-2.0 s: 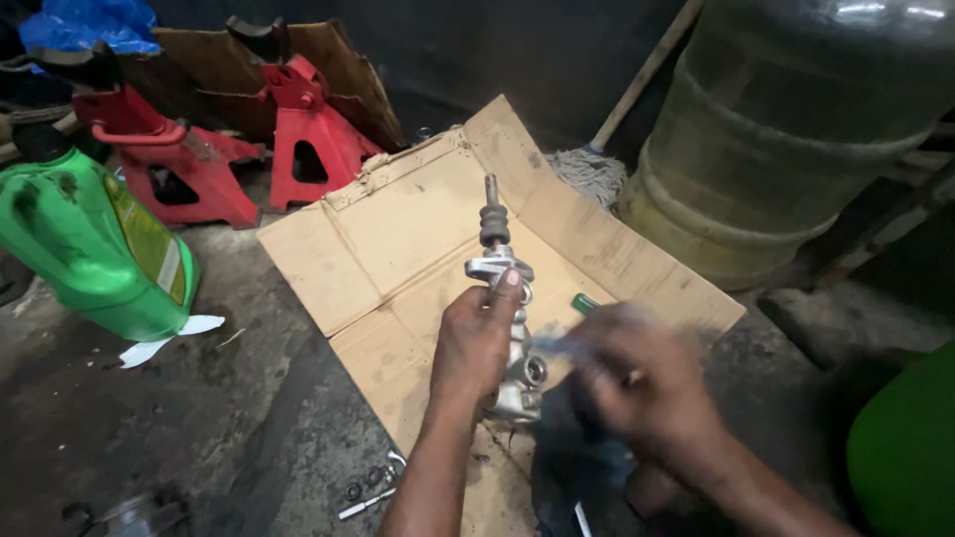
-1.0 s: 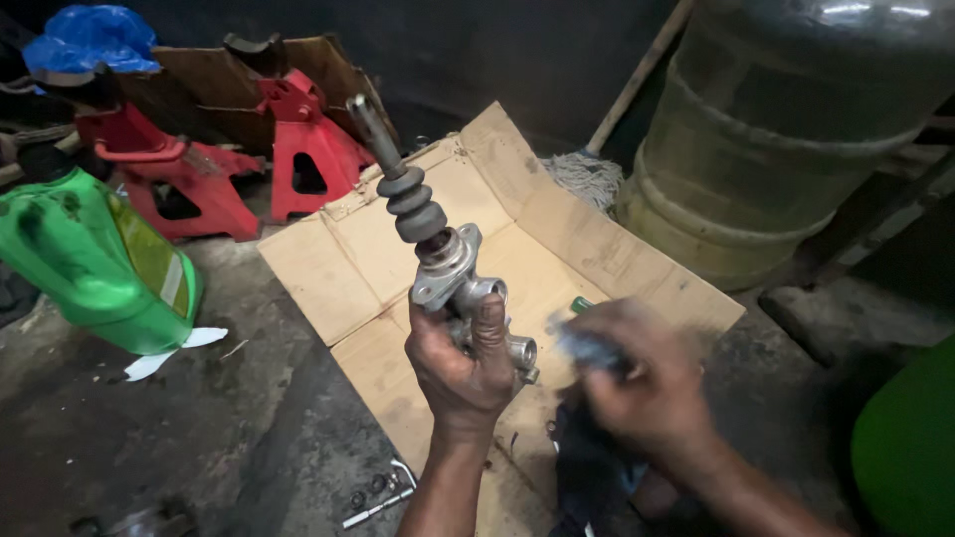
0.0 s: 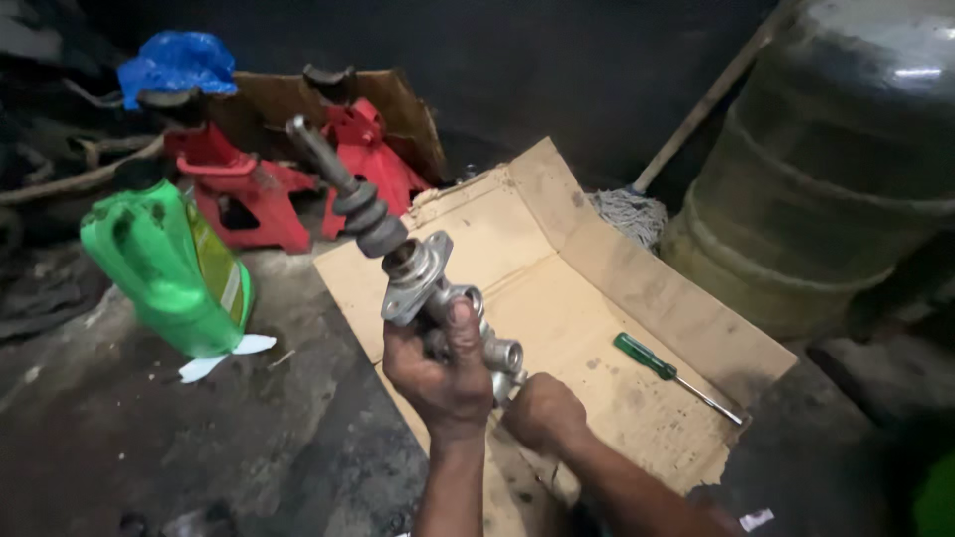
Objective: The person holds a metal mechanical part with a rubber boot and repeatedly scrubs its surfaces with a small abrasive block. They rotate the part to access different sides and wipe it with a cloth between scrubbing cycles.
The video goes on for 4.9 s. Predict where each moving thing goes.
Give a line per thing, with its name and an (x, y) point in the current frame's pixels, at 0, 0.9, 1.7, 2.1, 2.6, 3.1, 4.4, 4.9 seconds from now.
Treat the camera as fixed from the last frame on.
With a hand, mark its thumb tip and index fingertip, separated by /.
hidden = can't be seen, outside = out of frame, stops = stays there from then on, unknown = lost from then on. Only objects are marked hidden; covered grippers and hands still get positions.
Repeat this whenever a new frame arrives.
metal master cylinder with rubber boot: (430, 291) (480, 303) (538, 312) (541, 313) (520, 312) (516, 319) (509, 305) (504, 304)
small folded gray sandpaper strip: (547, 393) (576, 371) (589, 376) (593, 384) (591, 375) hidden (593, 371) (583, 370)
left hand: (462, 305)/(430, 268) (494, 307)/(482, 288) (559, 342)/(528, 301) (562, 347)/(531, 302) (549, 335)/(513, 302) (503, 291)/(528, 304) (527, 324)/(515, 308) (528, 329)/(514, 304)
right hand: (509, 415)/(527, 415) (585, 393)/(586, 367) (592, 396)/(597, 384) (606, 399)/(615, 430) (592, 388)/(593, 422) (617, 403)/(587, 380) (599, 387)/(600, 375) (593, 410)/(592, 383)

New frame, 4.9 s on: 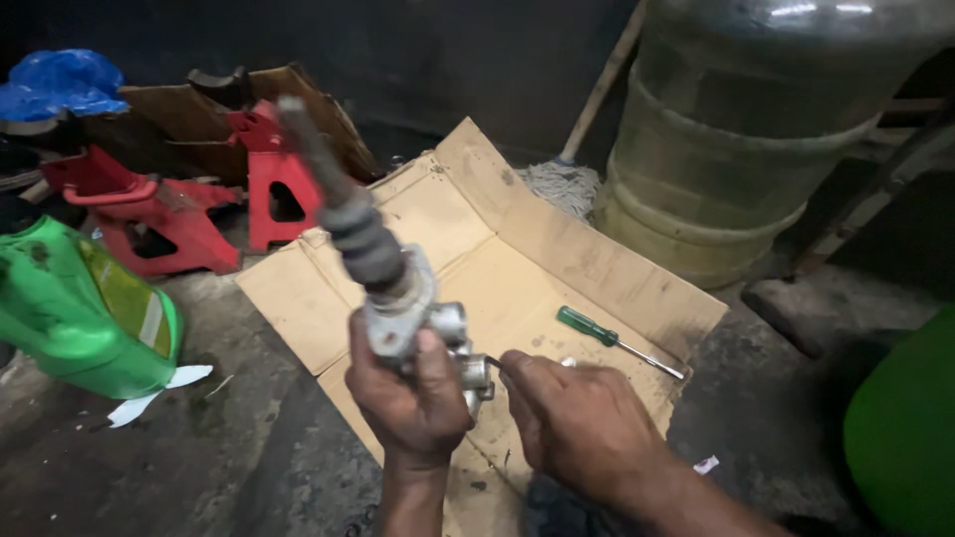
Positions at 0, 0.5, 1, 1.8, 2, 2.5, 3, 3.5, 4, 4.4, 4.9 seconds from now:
metal master cylinder with rubber boot: (403, 306) (390, 306) (452, 304) (405, 311) (425, 303) (413, 322) (395, 316) (423, 301) (461, 305) (452, 308) (445, 308)
small folded gray sandpaper strip: (494, 362) (551, 333) (520, 405) (513, 369) (499, 394) (506, 366) (503, 357) (563, 311) (515, 393) stops
left hand: (428, 329)/(417, 304) (391, 324)/(395, 277) (440, 308)/(465, 304) (427, 334)/(423, 297) (426, 313)/(437, 277) (381, 314)/(424, 309) (369, 324)/(414, 312) (419, 319)/(434, 278) (453, 345)/(471, 314) (445, 345)/(464, 314) (436, 357)/(459, 331)
right hand: (511, 401)/(509, 374) (559, 341)/(550, 332) (564, 406)/(527, 395) (512, 374)/(507, 375) (505, 406)/(502, 392) (520, 380)/(519, 362) (521, 375)/(530, 346) (581, 319)/(563, 306) (526, 406)/(520, 400) (534, 385)/(528, 387) (530, 394)/(516, 389)

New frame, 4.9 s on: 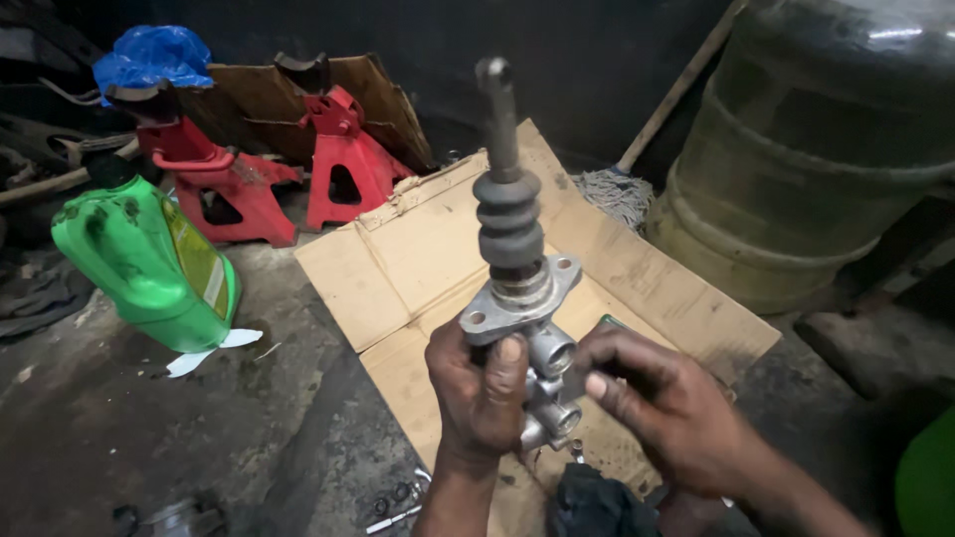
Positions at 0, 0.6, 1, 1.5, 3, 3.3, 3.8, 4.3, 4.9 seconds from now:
metal master cylinder with rubber boot: (522, 298) (515, 302) (508, 303) (475, 297) (490, 293) (524, 304) (521, 308) (547, 319) (549, 318)
small folded gray sandpaper strip: (573, 383) (572, 383) (570, 390) (558, 400) hidden hidden hidden hidden hidden
larger dark abrasive pad: hidden hidden hidden hidden (529, 370) (548, 405) (555, 413) (565, 428) (568, 421)
left hand: (515, 344)/(529, 323) (506, 351)/(520, 323) (502, 352)/(518, 329) (464, 345)/(481, 298) (435, 292)/(517, 300) (479, 296)/(545, 311) (468, 299)/(545, 311) (496, 299)/(562, 298) (499, 297)/(560, 290)
right hand: (589, 393)/(573, 387) (582, 391)/(570, 385) (579, 396)/(569, 386) (566, 404)/(558, 395) (577, 415)/(547, 390) (572, 439)/(543, 400) (578, 475)/(540, 406) (571, 512)/(530, 418) (582, 517)/(545, 417)

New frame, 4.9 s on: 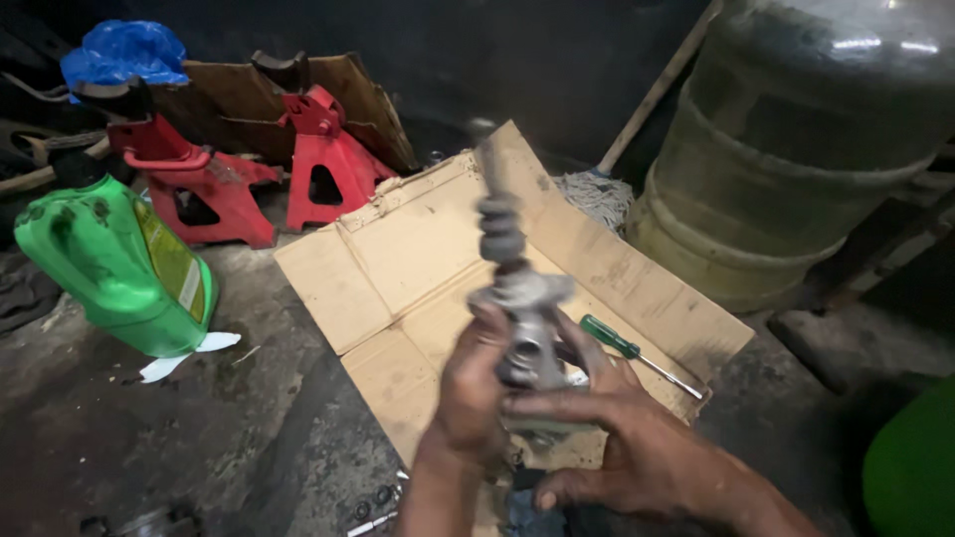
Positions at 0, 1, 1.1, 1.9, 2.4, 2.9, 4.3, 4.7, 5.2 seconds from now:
metal master cylinder with rubber boot: (525, 316) (437, 296) (434, 296) (463, 292) (409, 301) (435, 306) (429, 309) (387, 300) (445, 305)
larger dark abrasive pad: (545, 418) (570, 325) (518, 373) (512, 356) (534, 374) (550, 386) (541, 395) (566, 363) (537, 371)
left hand: (475, 296)/(536, 289) (364, 296)/(449, 291) (375, 295)/(457, 289) (401, 291)/(475, 286) (346, 306)/(427, 288) (368, 296)/(440, 298) (378, 291)/(439, 305) (323, 286)/(396, 284) (387, 295)/(453, 294)
right hand: (559, 511)/(522, 414) (597, 384)/(569, 337) (548, 425)/(519, 361) (498, 457)/(519, 342) (561, 434)/(517, 361) (570, 438)/(508, 395) (577, 449)/(493, 406) (576, 413)/(533, 376) (514, 458)/(530, 322)

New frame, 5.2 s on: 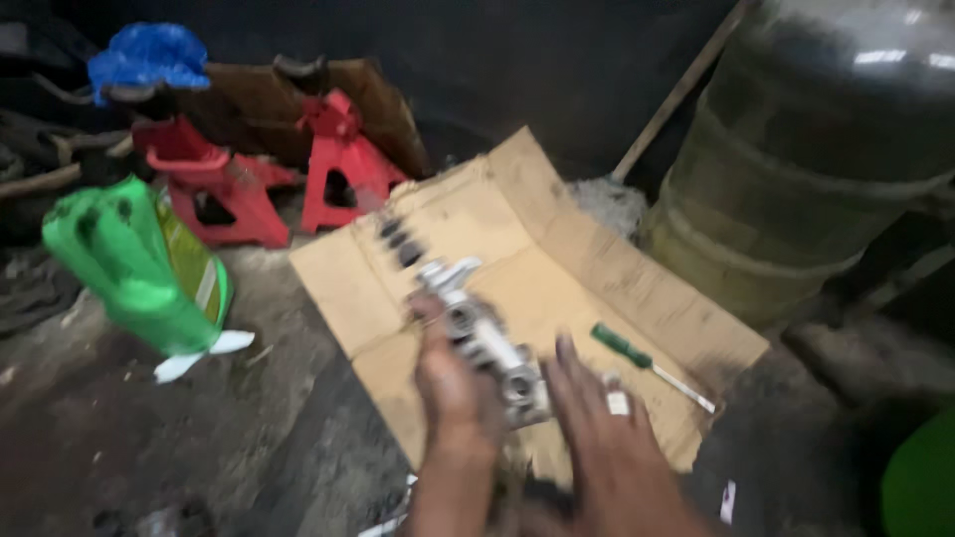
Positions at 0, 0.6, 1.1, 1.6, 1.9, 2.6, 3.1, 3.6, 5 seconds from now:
metal master cylinder with rubber boot: (467, 316) (436, 327) (456, 317) (485, 312) (535, 310) (525, 311) (512, 312) (496, 311) (500, 310)
larger dark abrasive pad: (558, 385) (557, 401) (557, 414) (587, 405) (588, 372) (574, 379) (569, 392) (557, 401) (567, 386)
left hand: (411, 305)/(476, 306) (372, 316)/(445, 306) (384, 314)/(469, 299) (456, 341)/(504, 286) (530, 320)/(546, 303) (551, 323)/(525, 312) (540, 329)/(522, 320) (528, 320)/(509, 311) (526, 315)/(510, 305)
right hand: (533, 473)/(552, 336) (596, 452)/(553, 378) (581, 388)/(540, 383) (607, 375)/(572, 408) (597, 379)/(580, 362) (576, 473)/(568, 391) (568, 461)/(558, 381) (579, 444)/(561, 369) (571, 453)/(551, 355)

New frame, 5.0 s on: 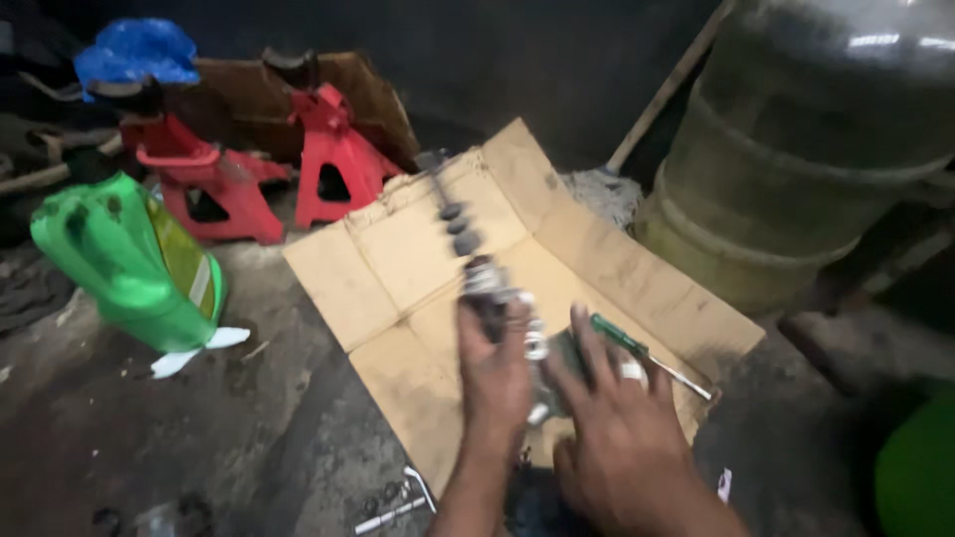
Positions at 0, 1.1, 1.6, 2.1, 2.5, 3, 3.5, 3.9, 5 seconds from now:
metal master cylinder with rubber boot: (494, 298) (511, 308) (437, 307) (453, 319) (472, 321) (441, 316) (444, 311) (468, 313) (528, 309)
larger dark abrasive pad: (563, 373) (566, 378) (663, 305) (543, 370) (540, 374) (535, 379) (600, 350) (568, 380) (584, 376)
left hand: (521, 303)/(504, 293) (535, 316)/(518, 300) (423, 304)/(453, 300) (485, 329)/(469, 313) (499, 326)/(470, 305) (476, 319)/(457, 304) (443, 297)/(458, 289) (469, 299)/(483, 293) (551, 322)/(539, 313)
right hand: (568, 440)/(547, 342) (575, 445)/(557, 360) (668, 329)/(642, 302) (531, 416)/(568, 313) (521, 428)/(559, 329) (494, 418)/(538, 317) (632, 349)/(577, 355) (595, 362)/(558, 356) (569, 386)/(563, 392)

